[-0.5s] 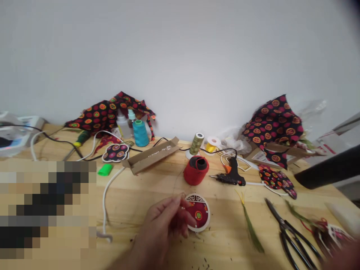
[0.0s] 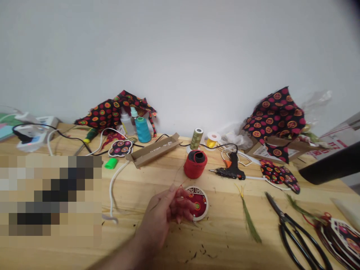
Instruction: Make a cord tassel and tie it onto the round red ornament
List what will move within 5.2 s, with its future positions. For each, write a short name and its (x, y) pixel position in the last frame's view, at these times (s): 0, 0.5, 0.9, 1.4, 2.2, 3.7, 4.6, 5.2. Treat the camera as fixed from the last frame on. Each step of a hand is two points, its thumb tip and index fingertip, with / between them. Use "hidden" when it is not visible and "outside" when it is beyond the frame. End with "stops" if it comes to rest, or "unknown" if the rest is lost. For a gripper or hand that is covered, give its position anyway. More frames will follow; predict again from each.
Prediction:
length of thin red cord: (178, 187) (189, 196) (194, 193) (195, 195) (219, 192) (229, 192) (218, 165) (206, 164)
left hand: (179, 186)/(189, 196) (193, 200)/(196, 197) (195, 201)/(198, 197) (196, 202)/(199, 198) (176, 195)/(177, 188) (190, 201)/(193, 208) (201, 162)/(208, 165) (204, 162)/(212, 168)

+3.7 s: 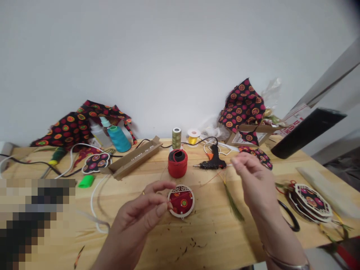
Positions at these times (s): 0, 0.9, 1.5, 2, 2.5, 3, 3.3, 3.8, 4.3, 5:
length of thin red cord: (202, 185) (189, 162) (177, 163) (180, 158) (180, 153) (180, 151) (181, 136) (194, 115) (251, 82) (198, 178)
left hand: (166, 203)/(169, 208) (171, 162)/(177, 165) (175, 161)/(182, 167) (180, 168)/(188, 170) (180, 169)/(185, 174) (180, 168)/(183, 174) (172, 153)/(177, 151) (178, 108)/(184, 110) (232, 74)/(241, 84) (190, 190)/(199, 198)

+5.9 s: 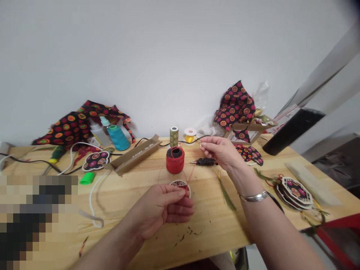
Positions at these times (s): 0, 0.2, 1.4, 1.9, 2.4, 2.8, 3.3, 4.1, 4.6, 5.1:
left hand: (188, 191)/(189, 197) (187, 189)/(184, 197) (183, 187)/(181, 196) (182, 188)/(177, 201) (183, 192)/(179, 198) (182, 193)/(179, 198) (182, 193)/(179, 199) (182, 192)/(178, 199) stops
right hand: (201, 145)/(201, 142) (202, 146)/(200, 143) (213, 150)/(204, 150) (216, 151)/(206, 152) (208, 149)/(206, 152) (208, 150)/(209, 151) (210, 150)/(210, 151) (207, 149)/(208, 151) (207, 150)/(206, 151) (209, 151)/(209, 150)

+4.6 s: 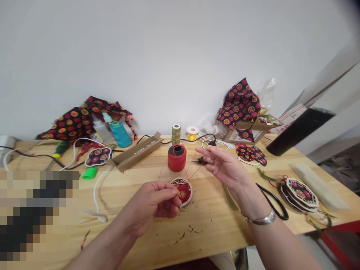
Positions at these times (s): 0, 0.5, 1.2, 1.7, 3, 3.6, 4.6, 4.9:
length of thin red cord: (189, 171) (190, 171) (196, 174) (181, 185) (186, 192) (194, 187) (186, 192) (189, 195)
left hand: (181, 191)/(178, 199) (181, 190)/(178, 197) (175, 184)/(175, 199) (180, 188)/(178, 205) (176, 195)/(182, 197) (172, 203)/(177, 204) (189, 192)/(192, 207) (189, 194)/(192, 204)
right hand: (210, 148)/(209, 149) (212, 148)/(212, 148) (217, 163)/(214, 161) (184, 192)/(177, 188) (194, 188)/(191, 194) (212, 173)/(211, 178) (191, 195)/(190, 204) (194, 184)/(193, 192)

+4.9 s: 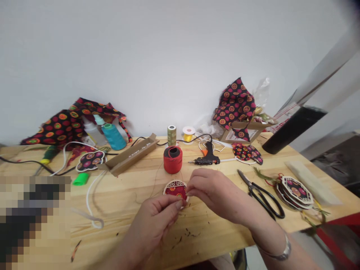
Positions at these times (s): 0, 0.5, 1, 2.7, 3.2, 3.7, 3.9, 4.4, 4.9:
length of thin red cord: (184, 200) (166, 187) (164, 185) (172, 181) (173, 183) (171, 186) (165, 183) (165, 179) (161, 189)
large black scissors: (258, 193) (256, 195) (257, 195) hidden hidden (199, 211) (231, 194) (240, 180) (245, 186)
left hand: (185, 198)/(188, 208) (169, 187)/(172, 188) (167, 183)/(169, 183) (169, 191)/(173, 183) (170, 193)/(175, 186) (170, 194)/(175, 186) (165, 188)/(168, 182) (161, 183)/(166, 177) (160, 182)/(161, 175)
right hand: (190, 188)/(189, 195) (263, 194)/(259, 191) (263, 201)/(263, 193) unknown

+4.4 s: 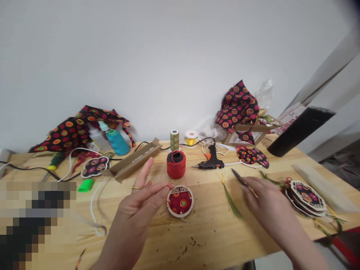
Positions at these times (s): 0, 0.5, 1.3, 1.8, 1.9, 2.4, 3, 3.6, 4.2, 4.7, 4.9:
length of thin red cord: (169, 186) (166, 196) (184, 194) (189, 225) (187, 234) (179, 241) (178, 235) (176, 231) (180, 232) (182, 235) (183, 235)
large black scissors: (246, 186) (253, 193) stops
left hand: (165, 190)/(170, 184) (165, 190)/(166, 182) (148, 185)/(149, 185) (180, 200)/(181, 190) (190, 207)/(189, 190) (189, 209)/(194, 206) (177, 196)/(188, 205) (173, 198)/(188, 193) (171, 194)/(188, 196) (170, 191)/(191, 197) (171, 191)/(189, 196)
right hand: (240, 187)/(235, 186) (170, 206)/(164, 211) (209, 184)/(209, 189) (196, 200)/(197, 211) (191, 206)/(190, 218) (189, 205)/(188, 213) (195, 194)/(185, 194) (180, 224)/(178, 209) (183, 212)/(185, 215) (181, 216)/(183, 218) (184, 213)/(186, 216)

